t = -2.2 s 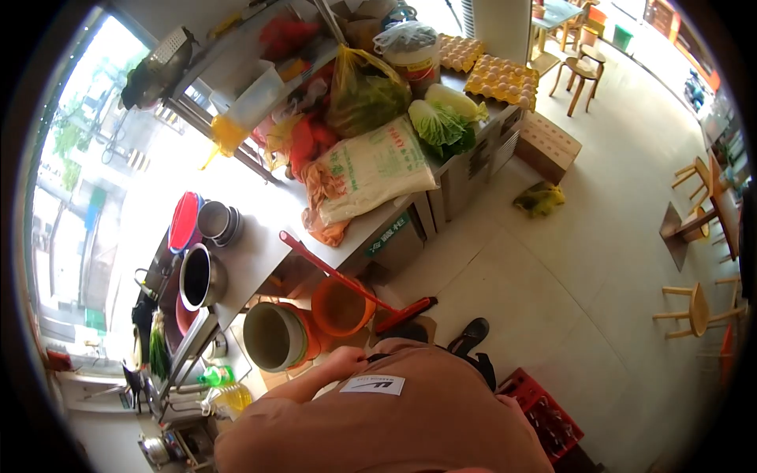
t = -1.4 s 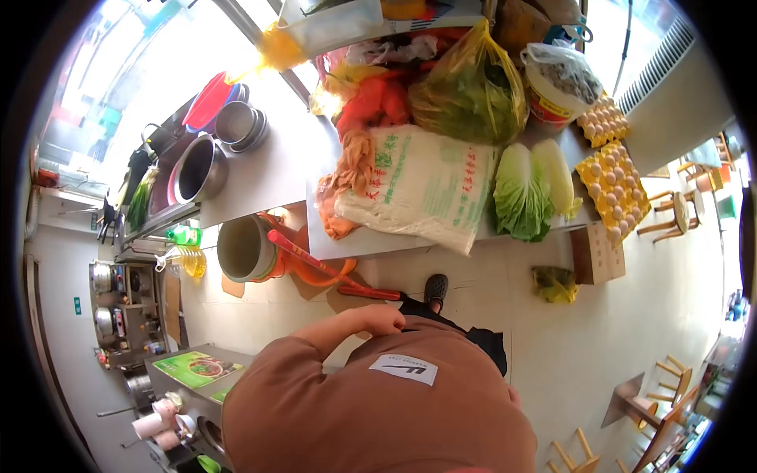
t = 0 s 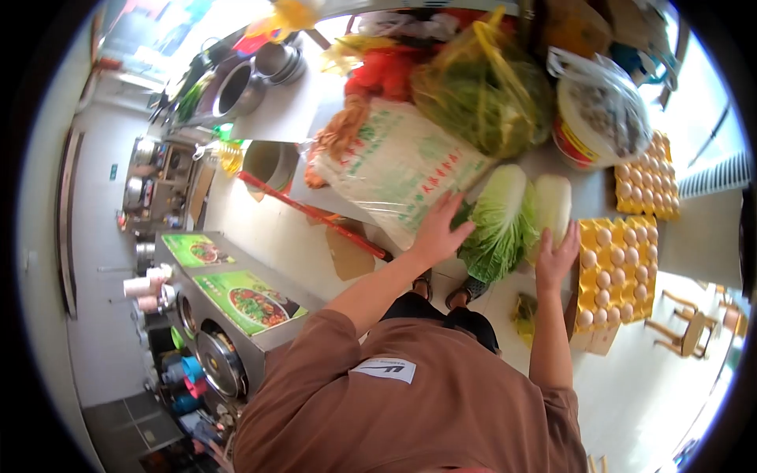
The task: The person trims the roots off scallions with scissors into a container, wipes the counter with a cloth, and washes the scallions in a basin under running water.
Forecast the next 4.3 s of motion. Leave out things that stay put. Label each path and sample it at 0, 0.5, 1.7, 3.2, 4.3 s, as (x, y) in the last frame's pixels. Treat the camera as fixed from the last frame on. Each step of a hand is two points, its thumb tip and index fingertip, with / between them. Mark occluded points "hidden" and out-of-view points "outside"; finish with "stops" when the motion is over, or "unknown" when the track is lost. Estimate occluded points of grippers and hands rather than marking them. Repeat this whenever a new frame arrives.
red-handled scissors: hidden hidden hidden (353, 189) (365, 153)
white printed bag of noodles: (400, 168) (400, 168) (400, 167) (418, 158) (415, 149)
crumpled brownish-orange cloth: (344, 128) (346, 121) (450, 205) (452, 177) (452, 177)
left hand: (467, 228)/(455, 193) (347, 150)/(319, 133) (321, 153)/(329, 161) (357, 125)/(367, 138) (339, 132)/(341, 131)
right hand: (545, 231)/(571, 220) (426, 194)/(426, 176) (430, 193)/(439, 187) (345, 219)/(348, 201) (362, 155)/(367, 152)

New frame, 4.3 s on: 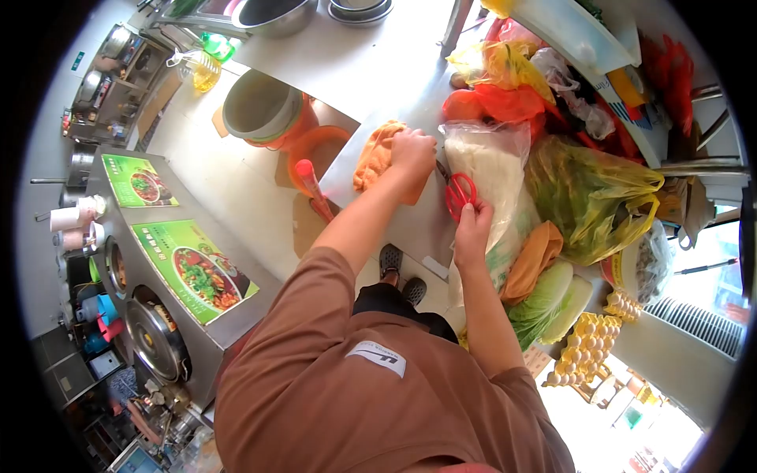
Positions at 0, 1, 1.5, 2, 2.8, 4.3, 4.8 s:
red-handled scissors: (457, 190) (424, 244) (294, 271) (147, 222) (125, 106) (170, 19) (177, 16)
left hand: (434, 147)/(434, 145) (319, 318)/(319, 316) (222, 295)/(229, 295) (142, 240)/(144, 239) (107, 113)/(111, 110) outside outside
right hand: (467, 203)/(468, 198) (430, 261)/(430, 251) (289, 277)/(289, 271) (140, 219)/(140, 216) (111, 112)/(121, 110) (165, 16)/(173, 13) (171, 11)/(181, 8)

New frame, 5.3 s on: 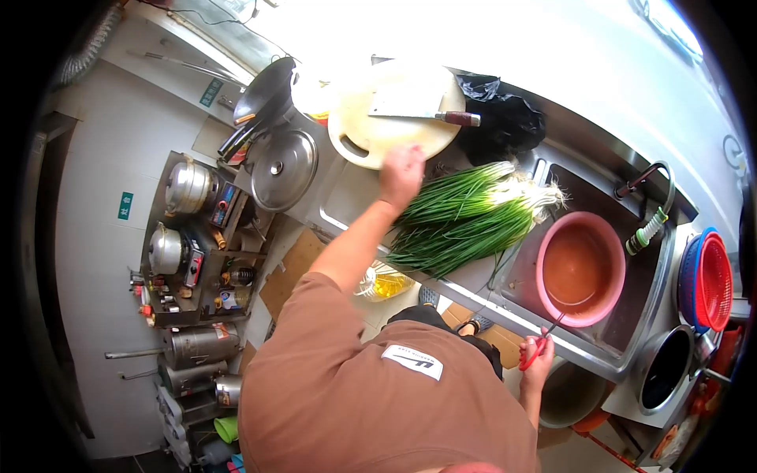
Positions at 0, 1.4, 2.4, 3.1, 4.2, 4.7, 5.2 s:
red-handled scissors: (539, 344) (474, 311) (345, 242) (354, 205) (340, 240) (381, 234) (337, 176)
white plastic bucket with bag liner: (315, 95) (269, 100) (305, 200) (325, 200) (325, 204) (341, 210) (322, 206)
left hand: (419, 152)/(415, 147) (255, 129)/(262, 127) (276, 210)/(267, 197) (296, 146)/(297, 151) (293, 196)/(298, 190) (297, 196)/(300, 190) (300, 169)/(303, 161)
right hand: (531, 338)/(541, 327) (467, 301)/(487, 291) (351, 240)/(337, 209) (357, 211)/(355, 183) (351, 243)/(330, 217) (374, 233)/(379, 206) (349, 180)/(339, 160)

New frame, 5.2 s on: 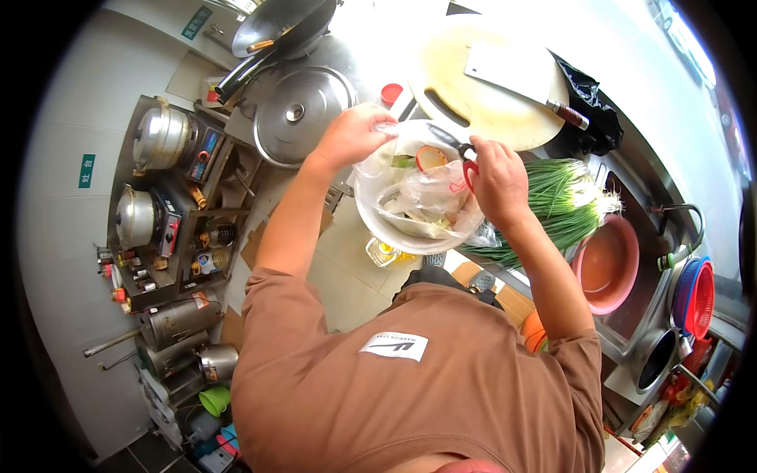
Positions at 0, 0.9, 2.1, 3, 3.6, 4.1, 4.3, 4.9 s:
red-handled scissors: (464, 156) (493, 139) (463, 232) (451, 270) (458, 257) (544, 268) (574, 277) (601, 326)
thick bunch of scallions: hidden hidden hidden hidden hidden (530, 181) (530, 181) (552, 177)
left hand: (389, 130)/(392, 118) (374, 146)/(376, 151) (360, 201)/(357, 196) (360, 223)/(359, 219) (364, 213)/(365, 208) (330, 212)/(329, 203) (457, 257)/(467, 246) (580, 179)/(570, 166)
right hand: (477, 164)/(475, 137) (483, 145)/(493, 132) (471, 247)/(467, 217) (459, 264)/(453, 248) (463, 260)/(455, 239) (535, 262)/(542, 241) (573, 272)/(570, 259) (600, 319)/(601, 310)

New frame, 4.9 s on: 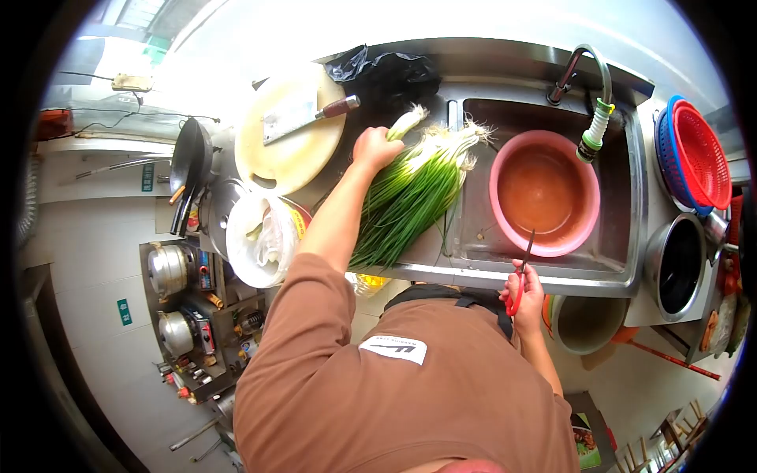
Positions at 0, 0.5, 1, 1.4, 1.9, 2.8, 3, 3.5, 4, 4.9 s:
red-handled scissors: (520, 280) (481, 229) (302, 281) (250, 276) (244, 276) (245, 269) (248, 266) (263, 284) (519, 303) (560, 296)
thick bunch of scallions: (370, 166) (237, 208) (236, 308) (243, 315) (245, 314) (259, 312) (265, 312) (243, 311) (371, 191) (549, 179)
left hand: (397, 146)/(388, 140) (175, 198)/(197, 170) (209, 276)/(211, 261) (217, 278)/(224, 265) (216, 279)/(224, 269) (227, 282)/(233, 283) (234, 277)/(239, 277) (225, 294)/(224, 277) (462, 231)/(484, 216) (449, 143)/(433, 134)
right hand: (510, 273)/(512, 261) (465, 231)/(465, 206) (292, 288)/(294, 273) (239, 285)/(254, 280) (232, 282)/(246, 274) (233, 277)/(253, 270) (240, 274)/(259, 274) (253, 288)/(271, 301) (515, 295)/(501, 289) (560, 289)/(549, 281)

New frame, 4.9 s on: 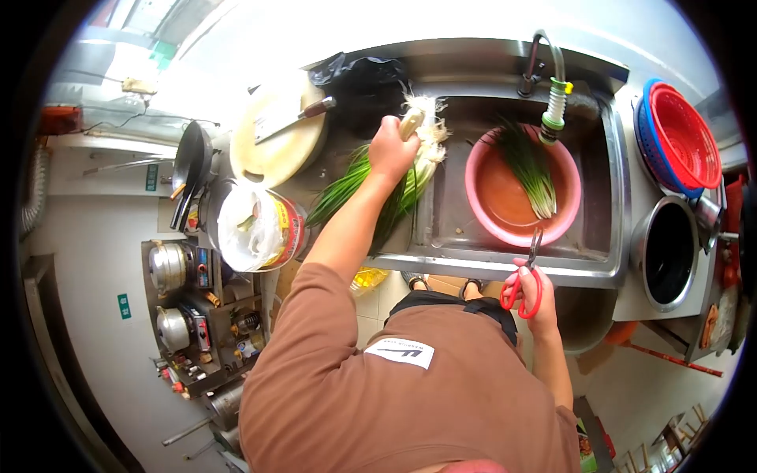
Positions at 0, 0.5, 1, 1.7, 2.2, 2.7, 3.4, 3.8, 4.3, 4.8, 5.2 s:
red-handled scissors: (526, 277) (286, 243) (231, 255) (229, 252) (293, 264) (517, 299) (491, 251) (286, 232) (238, 254) (233, 251) (251, 254)
bunch of scallions: (378, 171) (241, 260) (253, 291) (259, 292) (201, 252) (500, 137) (524, 171) stops
slim bunch of scallions: hidden hidden hidden hidden hidden hidden (331, 160) (192, 249) (208, 297) stops
left hand: (411, 134)/(396, 127) (194, 225)/(198, 214) (211, 257)/(218, 245) (222, 258)/(229, 251) (195, 242)/(192, 227) (529, 199)/(550, 189) (347, 142)/(345, 136) (175, 223)/(190, 204) (207, 263)/(219, 258) (216, 260)/(225, 258) (215, 263)/(220, 257)
right hand: (524, 268)/(515, 262) (273, 256)/(272, 239) (216, 262)/(230, 255) (220, 256)/(234, 262) (281, 265)/(289, 270) (513, 288)/(503, 281) (483, 239)/(478, 234) (274, 242)/(273, 226) (227, 264)/(238, 258) (223, 259)/(237, 261) (243, 259)/(256, 268)

